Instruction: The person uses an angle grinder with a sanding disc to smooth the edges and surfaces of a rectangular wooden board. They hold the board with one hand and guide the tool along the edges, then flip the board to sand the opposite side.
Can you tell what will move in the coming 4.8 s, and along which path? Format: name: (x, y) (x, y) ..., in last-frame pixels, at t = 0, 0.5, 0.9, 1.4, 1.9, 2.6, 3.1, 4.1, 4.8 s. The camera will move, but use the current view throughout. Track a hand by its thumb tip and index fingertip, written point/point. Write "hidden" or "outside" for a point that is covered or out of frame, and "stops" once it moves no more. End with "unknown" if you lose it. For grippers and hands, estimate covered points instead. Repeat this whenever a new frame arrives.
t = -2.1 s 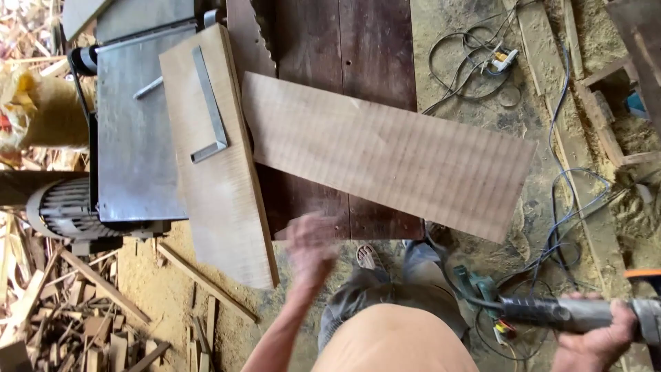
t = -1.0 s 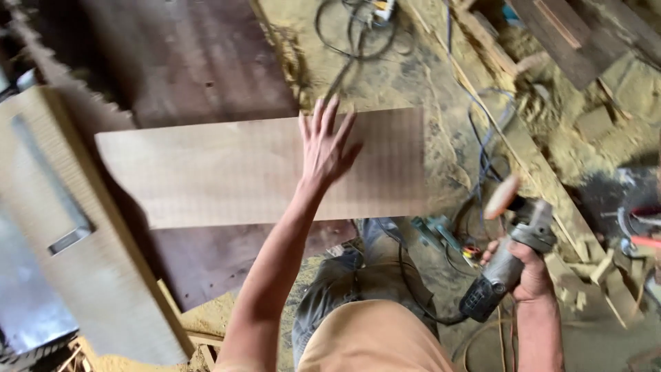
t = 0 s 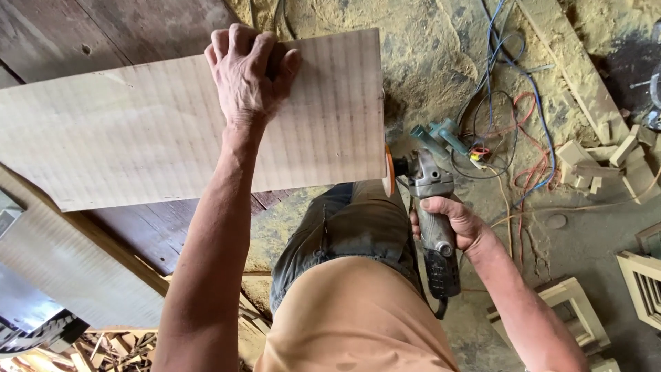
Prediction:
angle grinder with orange sanding disc: (435, 219) (434, 211) (451, 200) (439, 182) (443, 126) (466, 142) (484, 155) (364, 116) (491, 119)
thin striped wooden board: (201, 126) (184, 134) (239, 131) (209, 139) (205, 141) (204, 130) stops
blue pen: hidden hidden outside outside outside outside outside (303, 309) (290, 293)
left hand: (294, 52)/(274, 50) (285, 56)/(260, 44) (305, 59)/(282, 52) (302, 63)/(280, 66) (300, 65)/(280, 65) outside outside (316, 280)/(317, 267) (312, 257)/(316, 252)
right hand: (424, 207)/(413, 209) (425, 200)/(412, 204) (442, 191)/(431, 200) (430, 167)/(422, 171) (432, 107)/(422, 117) unknown

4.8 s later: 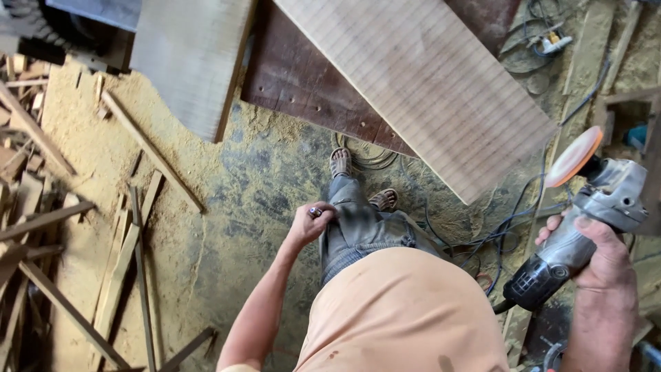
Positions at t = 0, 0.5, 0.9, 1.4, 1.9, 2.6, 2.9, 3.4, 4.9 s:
angle grinder with orange sanding disc: (574, 236) (574, 239) (570, 241) (565, 241) (459, 282) (440, 264) (449, 261) (440, 267) (435, 266)
thin striped wooden board: (403, 67) (403, 67) (403, 67) (403, 67) (385, 43) (411, 53) (415, 53) (414, 55) (425, 55)
blue pen: (314, 212) (344, 205) (336, 191) hidden hidden hidden hidden hidden hidden
left hand: (332, 212)/(335, 213) (356, 206)/(359, 203) (346, 197)/(352, 191) (350, 195)/(354, 194) (470, 87)/(497, 57) (491, 81)/(497, 59) (498, 78)/(497, 58) (484, 78)/(501, 63) (498, 84)/(502, 70)
right hand: (581, 226)/(563, 216) (585, 229)/(568, 220) (583, 230)/(566, 222) (575, 235)/(552, 225) (464, 270)/(451, 267) (442, 251)/(430, 248) (448, 251)/(440, 242) (438, 255)/(427, 251) (434, 250)/(423, 249)

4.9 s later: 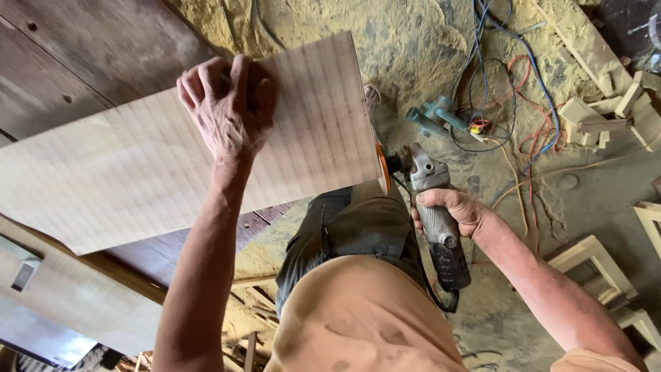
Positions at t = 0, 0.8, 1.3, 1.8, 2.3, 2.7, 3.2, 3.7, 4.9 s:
angle grinder with orange sanding disc: (437, 212) (431, 175) (424, 130) (425, 105) (430, 117) (432, 130) (434, 148) (436, 204) (434, 208)
thin striped wooden board: (196, 145) (193, 149) (190, 155) (188, 156) (190, 155) (188, 154) (190, 151) (197, 144) (203, 141)
right hand: (421, 202)/(414, 207) (411, 167)/(407, 169) (405, 122)/(402, 126) (405, 99)/(401, 105) (414, 113)/(404, 118) (416, 127)/(410, 133) (417, 145)/(410, 147) (424, 198)/(410, 197) (423, 201)/(414, 202)

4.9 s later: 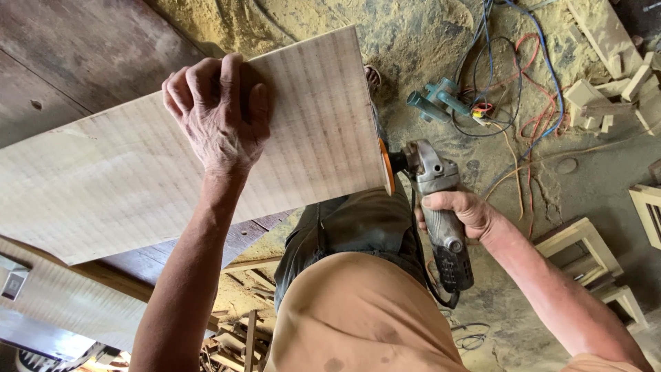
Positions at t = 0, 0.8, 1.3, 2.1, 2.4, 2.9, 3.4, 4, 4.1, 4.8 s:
angle grinder with orange sanding disc: (440, 212) (433, 139) (432, 117) (435, 118) (441, 131) (446, 178) (445, 220) (432, 212) (432, 204) (440, 216)
thin striped wooden board: (196, 147) (179, 155) (180, 154) (172, 157) (178, 155) (189, 154) (199, 159) (199, 157) (194, 157) (190, 156)
left hand: (256, 81)/(240, 68) (264, 95)/(240, 61) (263, 93)/(242, 63) (263, 96)/(242, 63) (263, 96)/(242, 62) (261, 92)/(242, 64) (258, 70)/(243, 62) (277, 69)/(254, 46) (281, 68)/(258, 50) (279, 68)/(258, 53)
right hand: (429, 205)/(419, 204) (413, 132)/(405, 131) (417, 113)/(403, 113) (423, 115)/(410, 117) (421, 129)/(415, 136) (426, 176)/(421, 176) (427, 209)/(420, 207) (419, 202)/(409, 198) (419, 195)/(410, 194) (428, 210)/(415, 207)

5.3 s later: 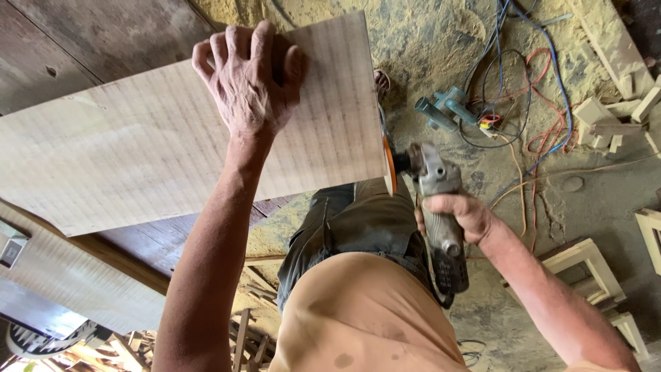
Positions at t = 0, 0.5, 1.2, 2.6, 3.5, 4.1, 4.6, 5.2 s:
angle grinder with orange sanding disc: (441, 215) (441, 207) (441, 193) (446, 186) (448, 175) (446, 161) (450, 155) (450, 137)
thin striped wooden board: (194, 128) (193, 123) (196, 121) (163, 152) (159, 146) (158, 144) (155, 147) (151, 144)
left hand: (293, 49)/(270, 35) (292, 47)/(271, 31) (292, 45)/(271, 37) (305, 48)/(275, 44) stops
right hand: (429, 208)/(419, 200) (430, 200)/(418, 201) (431, 187)/(418, 185) (432, 175)/(422, 177) (436, 161)/(430, 163) (434, 144)/(422, 140) (435, 133)/(422, 136) (437, 120)/(424, 122)

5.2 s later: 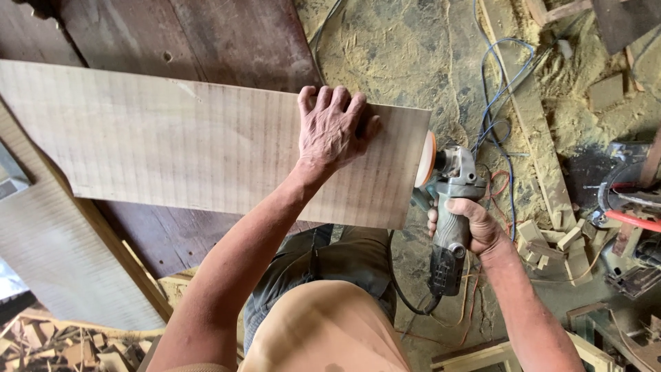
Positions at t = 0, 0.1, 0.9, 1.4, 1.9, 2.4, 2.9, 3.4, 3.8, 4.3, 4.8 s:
angle grinder with orange sanding disc: (452, 219) (451, 223) (459, 198) (461, 194) (459, 204) (454, 217) (451, 227) (448, 236) (443, 245) (435, 267) (415, 281)
thin striped wooden board: (222, 145) (222, 146) (224, 145) (227, 146) (228, 144) (229, 147) (230, 147) (233, 148) (238, 146) (249, 149) (274, 154)
right hand: (447, 203)/(435, 202) (445, 206)/(433, 202) (453, 187)/(439, 185) (455, 182)/(442, 178) (454, 193)/(439, 190) (448, 210)/(436, 205) (444, 221)/(432, 216) (439, 231)/(429, 225) (433, 240)/(425, 235) (430, 263)/(411, 257) (410, 270)/(398, 271)

